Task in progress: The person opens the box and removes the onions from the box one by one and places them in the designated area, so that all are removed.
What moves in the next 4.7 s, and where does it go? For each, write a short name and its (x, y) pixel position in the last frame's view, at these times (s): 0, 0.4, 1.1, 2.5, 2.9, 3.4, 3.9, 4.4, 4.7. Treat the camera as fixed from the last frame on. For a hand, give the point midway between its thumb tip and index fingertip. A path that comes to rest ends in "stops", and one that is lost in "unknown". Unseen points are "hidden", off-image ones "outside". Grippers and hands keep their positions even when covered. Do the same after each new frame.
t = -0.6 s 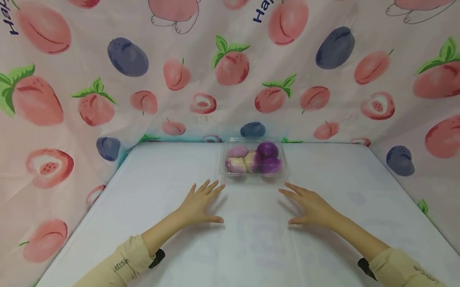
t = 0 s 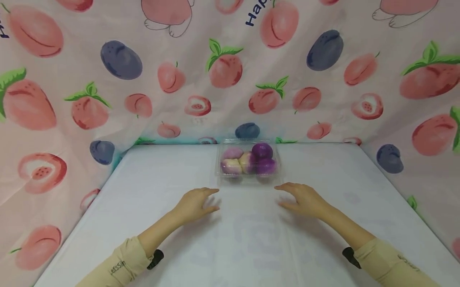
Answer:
left hand: (220, 199) (213, 190) (208, 168) (217, 171) stops
right hand: (278, 196) (268, 187) (241, 172) (217, 171) (217, 171) (218, 173) (219, 172) (219, 170) (219, 168)

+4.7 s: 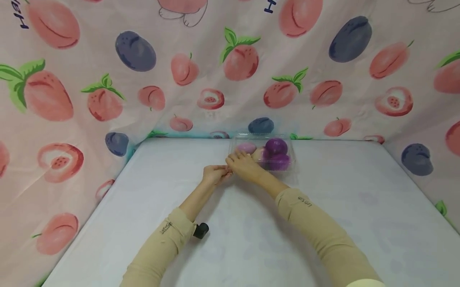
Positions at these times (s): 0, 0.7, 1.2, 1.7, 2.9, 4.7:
left hand: (230, 169) (231, 170) (231, 170) (231, 170) (253, 172) (280, 171)
right hand: (232, 164) (235, 169) (243, 165) (265, 168) (296, 168) unknown

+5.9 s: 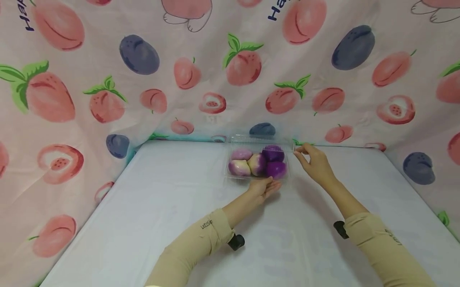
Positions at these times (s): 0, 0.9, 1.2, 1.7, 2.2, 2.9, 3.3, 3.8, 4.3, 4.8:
clear plastic clamshell box: (258, 162) (258, 168) (259, 170) (259, 171) (258, 176) (259, 183) (259, 186) (261, 190) stops
dark purple onion: (276, 170) (276, 170) (276, 170) (276, 170) (276, 189) (280, 195) (280, 199) (281, 204) stops
dark purple onion: (273, 154) (273, 154) (273, 154) (273, 154) (272, 169) (274, 175) (275, 177) (277, 183) stops
left hand: (276, 178) (275, 191) (261, 183) (240, 178) (235, 176) (233, 186) (233, 188) (233, 194) (234, 195) unknown
right hand: (296, 153) (298, 140) (299, 139) (300, 135) (302, 131) (297, 130) (293, 142) (291, 149) (289, 155) (288, 155)

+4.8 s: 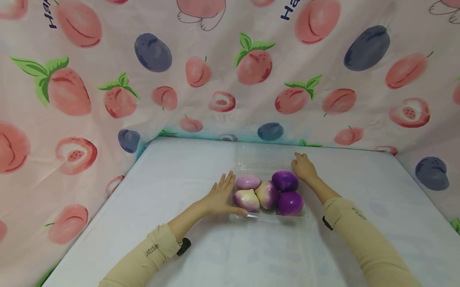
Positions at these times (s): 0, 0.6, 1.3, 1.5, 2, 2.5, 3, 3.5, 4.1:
right hand: (296, 156) (300, 152) (294, 161) (292, 168) (291, 183) (292, 193) (291, 197) stops

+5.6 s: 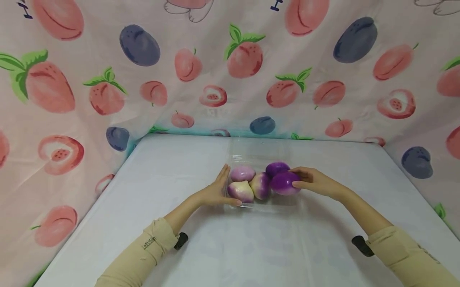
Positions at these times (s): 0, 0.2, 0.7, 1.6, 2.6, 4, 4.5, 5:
dark purple onion: (285, 183) (287, 182) (296, 171) (308, 157) (306, 163) stops
right hand: (291, 178) (292, 177) (300, 168) (311, 155) (309, 161) (307, 161) (308, 158) (307, 157)

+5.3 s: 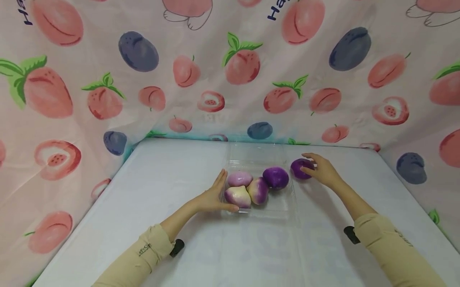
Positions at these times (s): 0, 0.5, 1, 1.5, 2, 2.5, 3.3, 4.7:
dark purple onion: (275, 178) (275, 178) (275, 178) (275, 178) (276, 178) (275, 176) (279, 172) (296, 158)
right hand: (302, 162) (290, 168) (282, 177) (276, 179) (277, 178) (277, 175) (281, 169) (298, 154)

